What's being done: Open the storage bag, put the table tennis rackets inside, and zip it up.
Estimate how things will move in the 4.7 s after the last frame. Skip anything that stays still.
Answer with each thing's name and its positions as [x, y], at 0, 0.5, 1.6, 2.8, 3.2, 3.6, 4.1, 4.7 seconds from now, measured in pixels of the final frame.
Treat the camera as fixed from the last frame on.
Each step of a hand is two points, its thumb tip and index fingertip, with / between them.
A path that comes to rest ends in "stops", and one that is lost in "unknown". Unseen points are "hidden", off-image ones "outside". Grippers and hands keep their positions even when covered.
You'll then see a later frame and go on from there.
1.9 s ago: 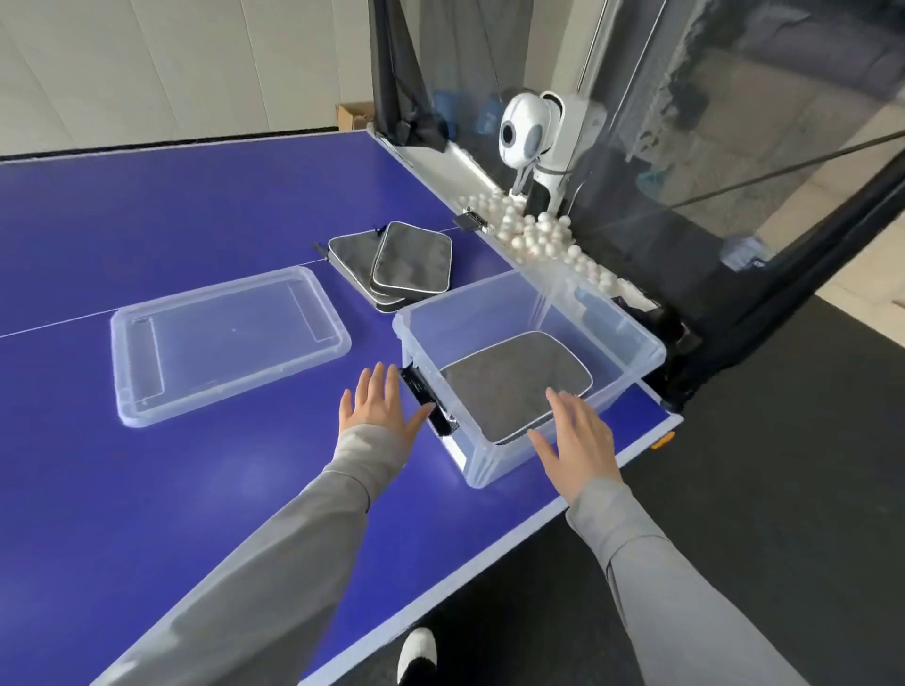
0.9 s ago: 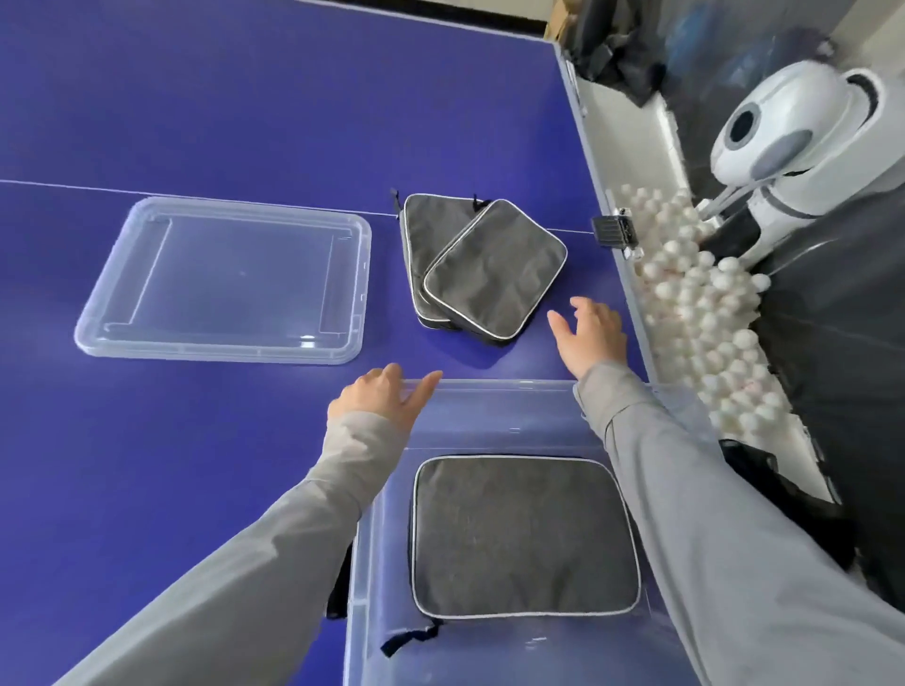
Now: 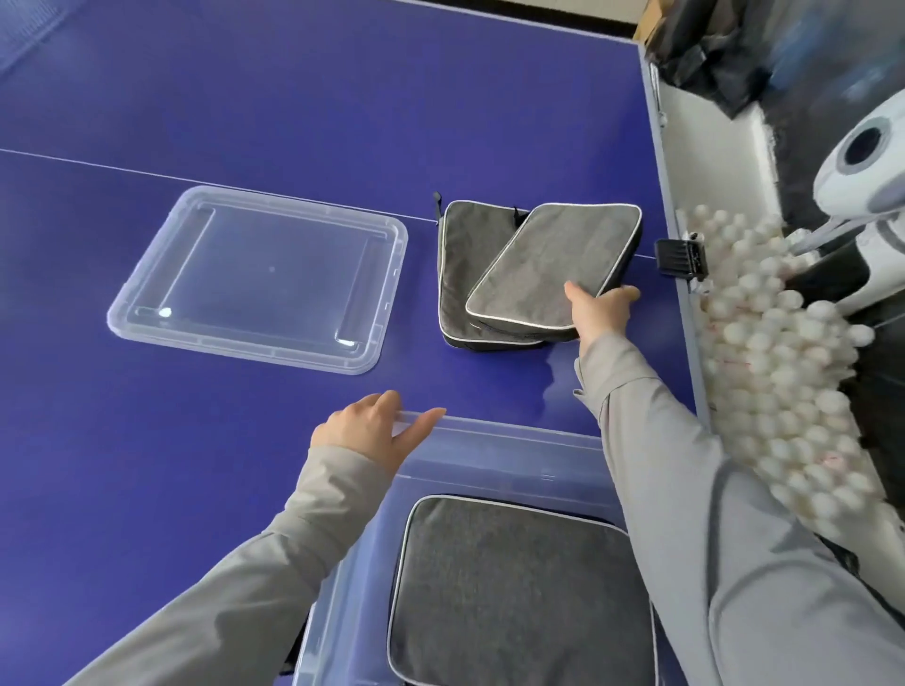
gray zippered racket bag: [556, 267] [423, 282] outside outside outside outside outside outside
left hand: [434, 405]/[388, 416] [251, 309]/[286, 321] outside outside outside outside outside outside
right hand: [570, 284]/[604, 292] [491, 351]/[552, 316] outside outside outside outside outside outside

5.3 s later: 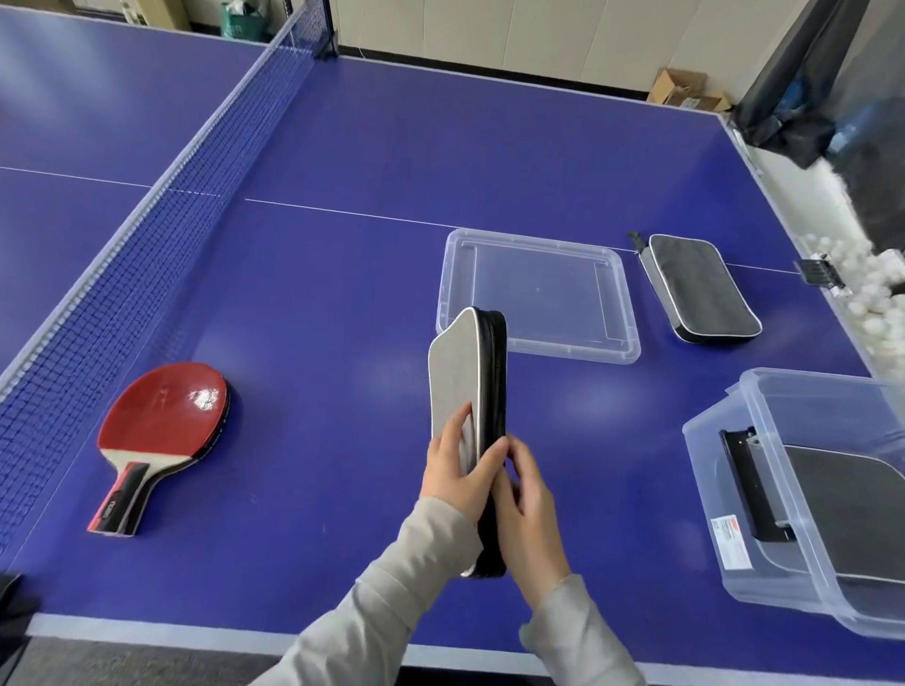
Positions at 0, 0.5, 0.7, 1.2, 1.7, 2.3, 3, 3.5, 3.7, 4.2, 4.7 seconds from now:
gray zippered racket bag: [470, 431] [450, 462] [440, 469] [444, 482] stops
red rackets with red-and-black handles: [158, 431] [158, 431] [158, 431] [158, 431] [158, 431] [163, 430] [168, 424] [322, 414] [423, 427] [497, 459] [504, 461]
left hand: [506, 441]/[479, 403] [341, 480]/[334, 440] [316, 487]/[305, 453] [327, 492]/[311, 460] [310, 489]/[279, 467] [160, 500]/[114, 493] [159, 490]/[135, 502] [323, 485]/[303, 501] [430, 497]/[408, 503] [509, 526]/[483, 526] [515, 530]/[490, 529]
right hand: [490, 461]/[482, 437] [553, 476]/[558, 452] [560, 493]/[565, 474] [550, 508]/[567, 492] [543, 505]/[568, 469] [538, 519]/[574, 490] [541, 523]/[574, 494] [555, 519]/[575, 478] [555, 528]/[571, 482] [554, 532]/[566, 487] [553, 534]/[565, 488]

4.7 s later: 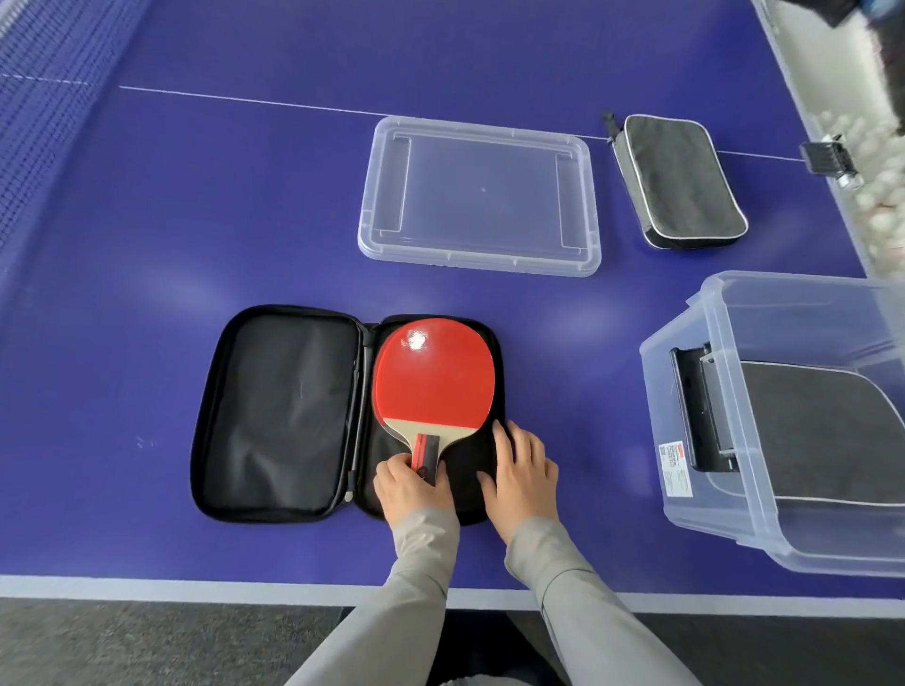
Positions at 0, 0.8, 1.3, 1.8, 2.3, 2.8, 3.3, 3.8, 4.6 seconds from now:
gray zippered racket bag: [355, 416] [355, 416] [364, 408] [439, 409] [439, 424] [451, 426] [433, 365] [409, 345] [421, 367]
left hand: [441, 465]/[413, 465] [236, 457]/[175, 463] [247, 492]/[232, 435] [502, 511]/[481, 449] [402, 400]/[366, 393] [426, 407]/[396, 389] [400, 359]/[364, 370] [383, 349]/[342, 371] [363, 368]/[331, 342]
right hand: [482, 467]/[498, 418] [492, 475]/[511, 427] [497, 465]/[514, 422] [486, 415]/[502, 413] [504, 426]/[510, 391] [521, 421]/[518, 387] [492, 464]/[507, 458] [451, 452]/[451, 462] [540, 389]/[543, 391]

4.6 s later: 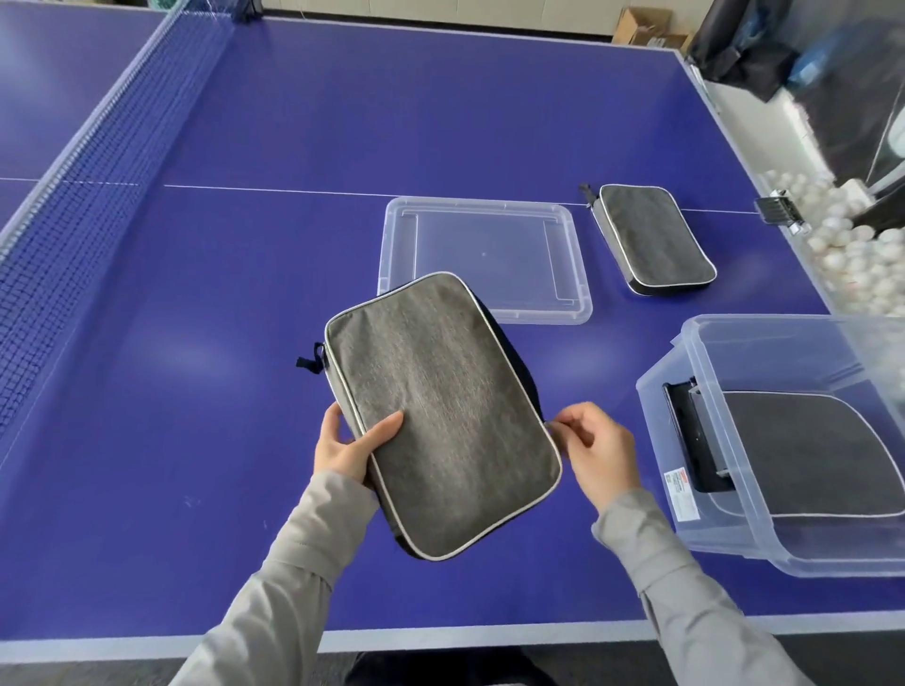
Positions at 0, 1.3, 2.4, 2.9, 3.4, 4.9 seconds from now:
gray zippered racket bag: [443, 414] [414, 467] [513, 371] [679, 412] outside [863, 455]
left hand: [402, 416]/[371, 396] [402, 469]/[398, 396] [335, 351]/[368, 342] [561, 409]/[547, 351] [838, 434]/[791, 370] [811, 443]/[762, 383]
right hand: [553, 426]/[556, 427] [474, 355]/[472, 348] [623, 407]/[656, 365] [844, 424]/[849, 390] outside outside

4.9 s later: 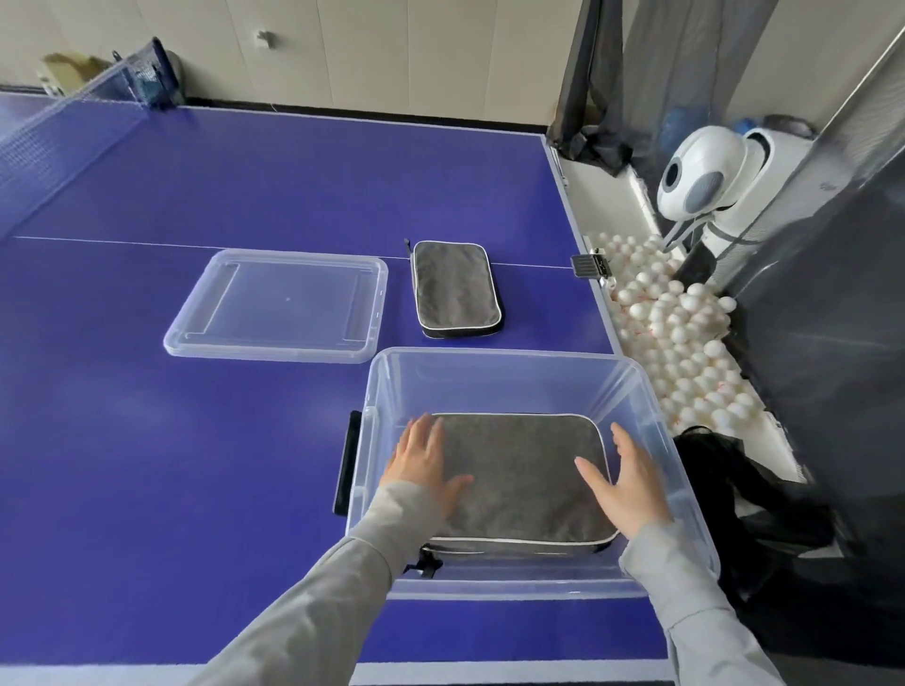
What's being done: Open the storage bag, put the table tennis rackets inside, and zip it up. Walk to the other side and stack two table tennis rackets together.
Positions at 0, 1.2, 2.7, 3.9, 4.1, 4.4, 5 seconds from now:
left hand: [468, 469]/[437, 410] outside unknown
right hand: [577, 460]/[610, 425] outside outside outside outside outside outside

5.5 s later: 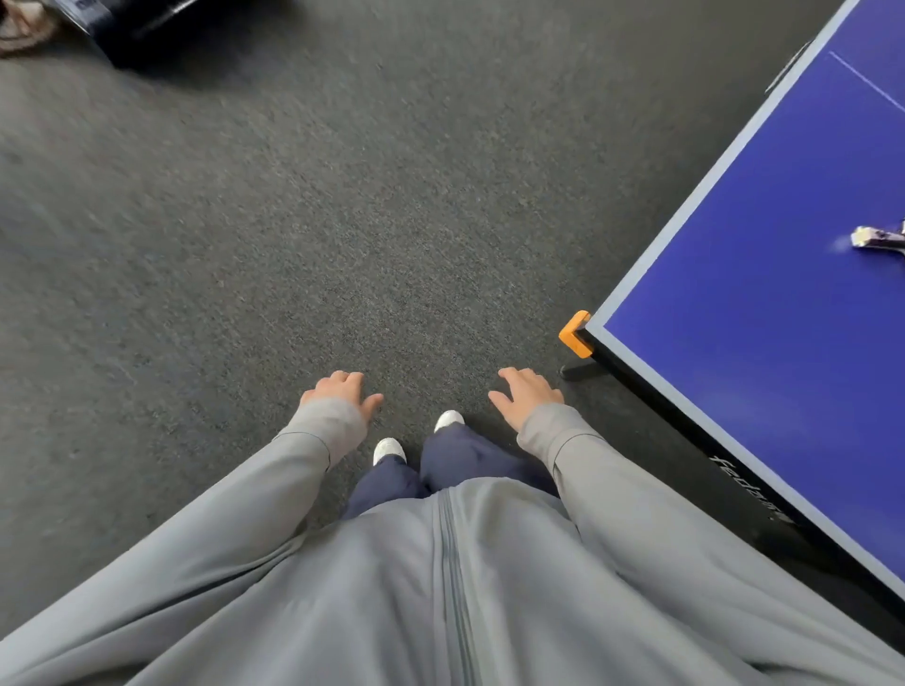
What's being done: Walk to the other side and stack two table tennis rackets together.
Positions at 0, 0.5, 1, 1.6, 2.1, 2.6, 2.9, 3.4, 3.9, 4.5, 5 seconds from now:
red racket with black-and-white handle: [888, 240] [888, 240] [888, 240] [888, 240] [888, 240] [888, 240] [888, 240] outside outside outside outside
left hand: [376, 390]/[356, 379] [418, 251]/[400, 241] [477, 134]/[468, 131] [575, 60]/[573, 59] [703, 36]/[705, 37] outside/[839, 5] [884, 32]/[888, 41] outside outside outside outside
right hand: [493, 388]/[503, 372] [510, 279]/[520, 276] [549, 198]/[558, 212] [614, 130]/[619, 150] [737, 105]/[739, 125] [810, 129]/[809, 151] [886, 198]/[893, 229] [875, 225]/[875, 242] outside/[902, 191] outside [887, 122]/[882, 134]

